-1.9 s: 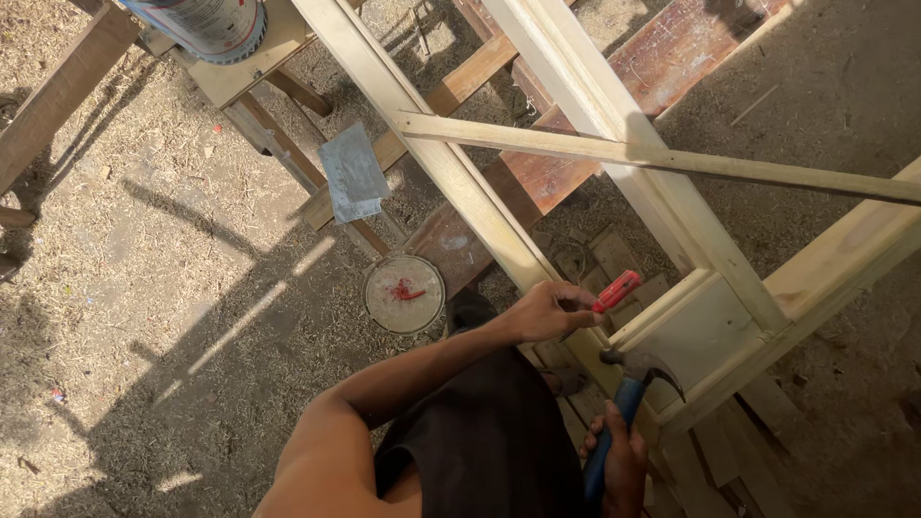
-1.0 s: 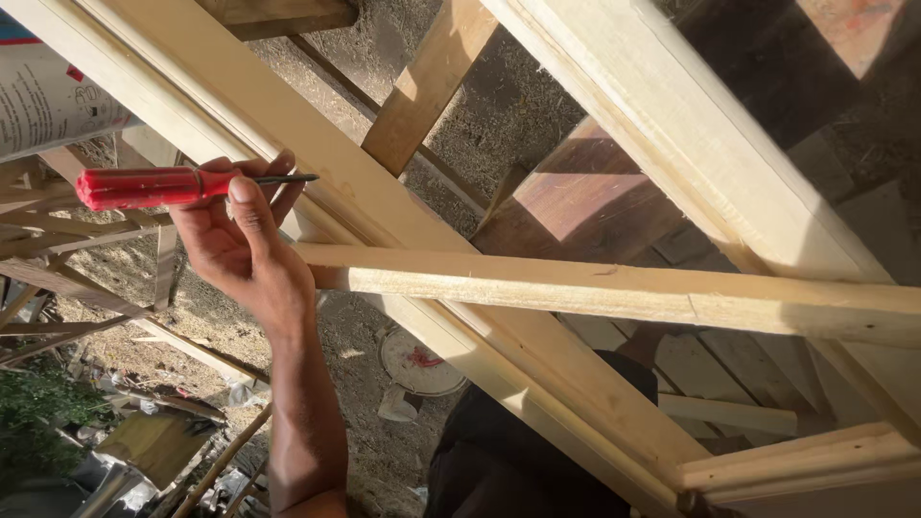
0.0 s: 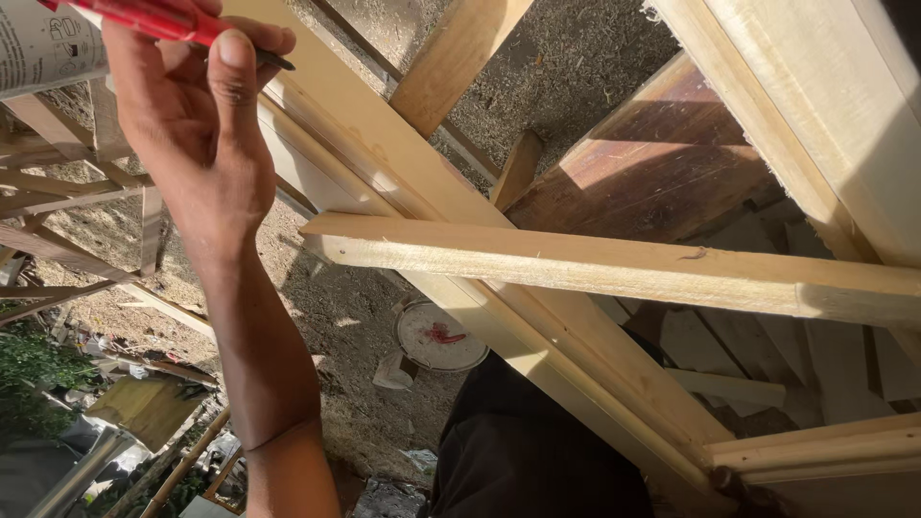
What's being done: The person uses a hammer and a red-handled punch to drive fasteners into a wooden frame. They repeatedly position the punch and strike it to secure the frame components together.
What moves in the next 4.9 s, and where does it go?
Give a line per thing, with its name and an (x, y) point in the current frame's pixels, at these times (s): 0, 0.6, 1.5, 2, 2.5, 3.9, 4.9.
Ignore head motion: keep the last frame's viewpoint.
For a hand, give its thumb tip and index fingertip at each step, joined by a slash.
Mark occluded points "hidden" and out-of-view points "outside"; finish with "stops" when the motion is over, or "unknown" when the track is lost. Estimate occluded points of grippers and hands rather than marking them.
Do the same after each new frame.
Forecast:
red-handled punch: (187, 24) outside outside (358, 2) (365, 5) outside outside
blue-handled claw hammer: hidden (856, 350) outside outside outside (611, 7) (897, 325)
left hand: (230, 43)/(224, 10) (316, 16)/outside (329, 40)/outside (338, 40)/outside (334, 38)/outside (338, 48)/outside outside
right hand: (754, 478)/(749, 471) (832, 389)/(810, 336) outside/(615, 5) (572, 23)/(591, 25) outside/(576, 42) outside/(609, 61) (857, 346)/(833, 336)

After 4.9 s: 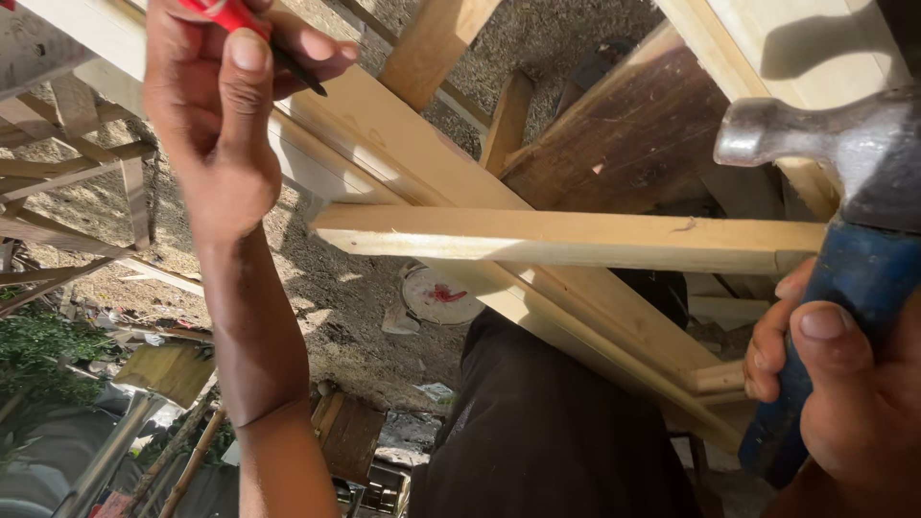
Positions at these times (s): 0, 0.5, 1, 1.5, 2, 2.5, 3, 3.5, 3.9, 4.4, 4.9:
red-handled punch: (242, 23) (495, 334) (672, 380) (724, 366) (752, 345) (594, 421) (382, 361) (357, 352) (262, 332) outside outside
blue-handled claw hammer: (849, 288) (773, 441) outside (798, 513) (794, 485) (639, 482) (492, 446) (435, 415) (349, 369) (262, 350) (227, 328)
left hand: (237, 48)/(256, 25) (524, 359)/(526, 332) (675, 384)/(650, 388) (712, 360)/(700, 365) (738, 342)/(729, 342) (587, 418)/(581, 414) (391, 365)/(396, 359) (364, 356)/(363, 346) (274, 335)/(271, 326) outside outside
right hand: (813, 310)/(797, 297) (741, 444)/(734, 423) outside/(736, 507) (783, 507)/(779, 500) (795, 487)/(782, 477) (632, 482)/(628, 470) (480, 445)/(489, 442) (422, 415)/(435, 412) (334, 373)/(349, 367) (243, 349)/(260, 343) (188, 331)/(223, 316)

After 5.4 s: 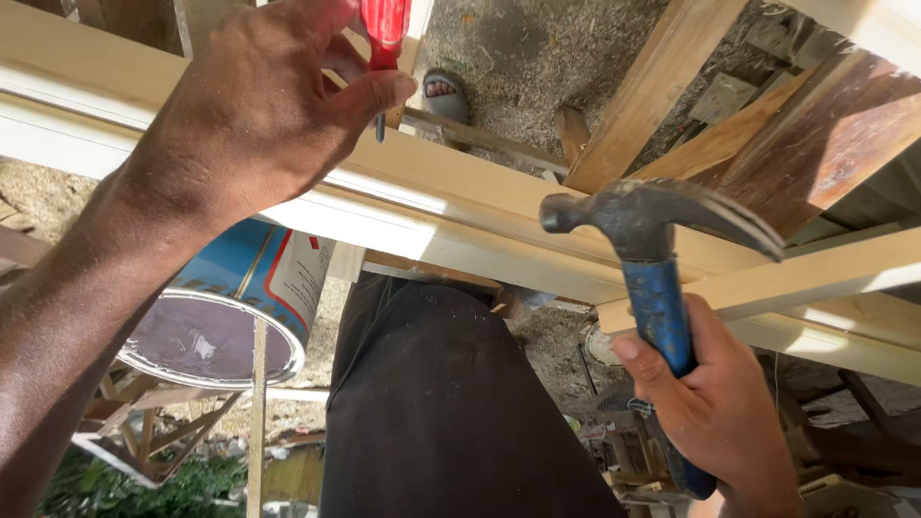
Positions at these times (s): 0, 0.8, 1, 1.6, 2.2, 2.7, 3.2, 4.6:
red-handled punch: (384, 43) (554, 135) (599, 144) (470, 224) outside outside (135, 508) outside
blue-handled claw hammer: (659, 324) (779, 224) (839, 229) (677, 333) (503, 431) (305, 488) (179, 446) outside
left hand: (399, 92)/(402, 43) (542, 174)/(529, 145) (588, 185)/(573, 156) (485, 286)/(479, 245) outside outside (140, 504)/(144, 497) outside
right hand: (624, 340)/(642, 331) (729, 276)/(750, 247) (777, 278)/(796, 240) (636, 354)/(654, 325) (504, 453)/(501, 403) (314, 504)/(305, 474) (179, 462)/(195, 444) outside

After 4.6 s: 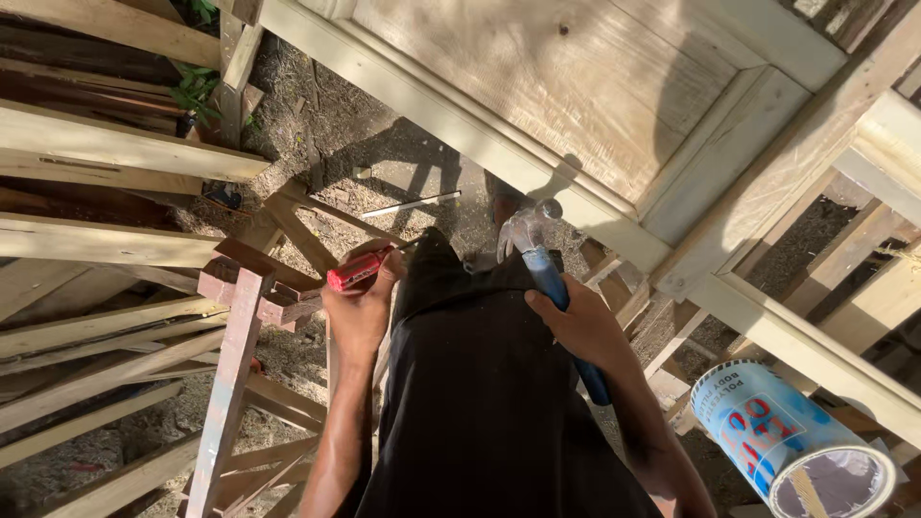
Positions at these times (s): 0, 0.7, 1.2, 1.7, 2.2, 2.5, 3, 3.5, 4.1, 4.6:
red-handled punch: (367, 265) outside outside outside outside outside outside outside outside outside
blue-handled claw hammer: (554, 291) (529, 140) (520, 121) (517, 116) (515, 116) (521, 127) (521, 141) (331, 80) outside outside
left hand: (394, 256)/(387, 245) outside outside outside outside outside outside outside outside outside
right hand: (529, 294)/(548, 302) (502, 131)/(513, 165) (492, 113)/(493, 158) (487, 97)/(490, 136) (483, 109)/(485, 142) (492, 117)/(492, 155) (505, 125)/(504, 150) (319, 52)/(321, 88) outside outside

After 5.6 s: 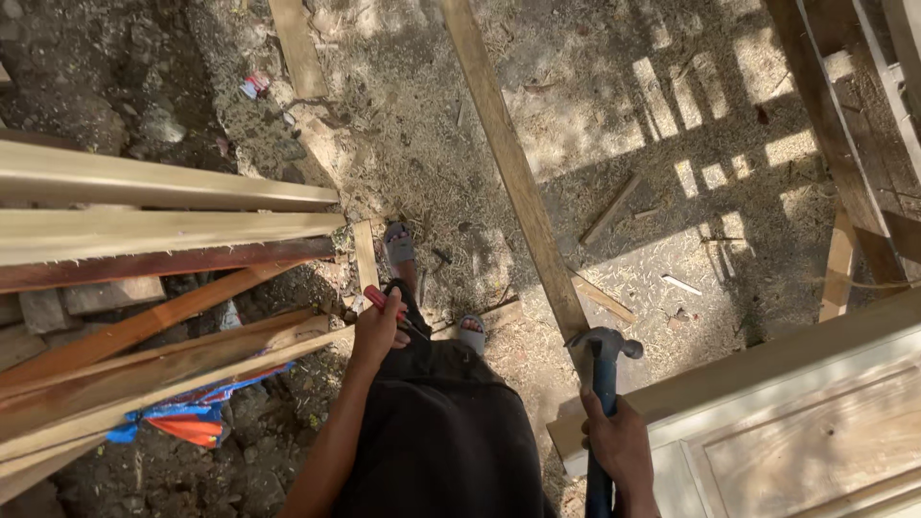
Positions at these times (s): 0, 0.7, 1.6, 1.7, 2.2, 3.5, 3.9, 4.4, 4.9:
red-handled punch: (384, 305) outside outside outside outside outside outside outside outside
blue-handled claw hammer: (603, 410) (452, 118) outside outside outside outside outside outside outside
left hand: (397, 292)/(404, 315) outside outside outside outside outside outside outside outside
right hand: (584, 390)/(591, 417) (437, 91)/(444, 130) outside outside outside outside outside outside outside

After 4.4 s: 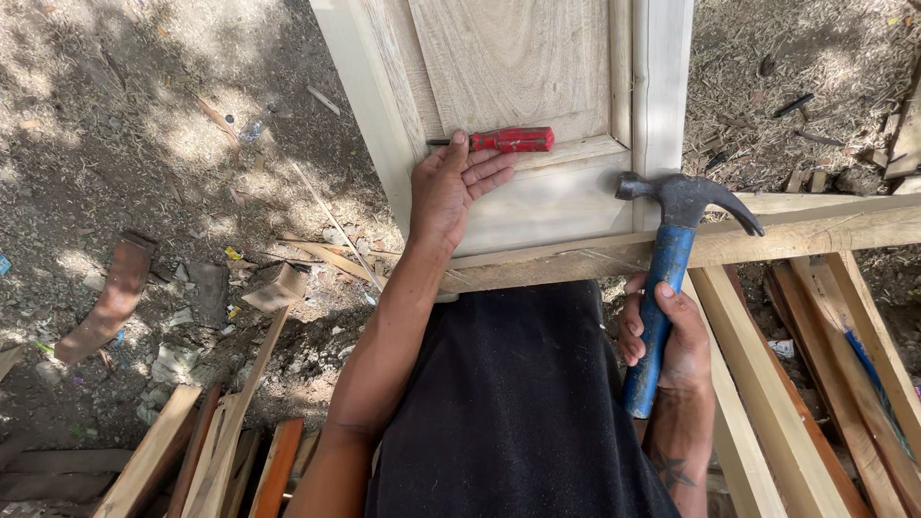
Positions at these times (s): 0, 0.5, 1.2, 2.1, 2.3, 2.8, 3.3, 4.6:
red-handled punch: (494, 141) (497, 134) (496, 133) (495, 133) (500, 133) (496, 133) (495, 129) (517, 38)
blue-handled claw hammer: (662, 285) (634, 238) (615, 216) (643, 210) (686, 212) (698, 213) (698, 216) (658, 236)
left hand: (459, 131)/(485, 143) (457, 124)/(487, 136) (459, 125)/(487, 141) (458, 125)/(486, 139) (459, 126)/(487, 140) (458, 126)/(487, 140) (458, 125)/(488, 137) (467, 27)/(500, 47)
right hand: (667, 284)/(631, 286) (618, 239)/(609, 257) (596, 219)/(588, 239) (646, 205)/(616, 232) (662, 210)/(624, 237) (685, 214)/(642, 233) (695, 217)/(655, 235) (658, 222)/(629, 243)

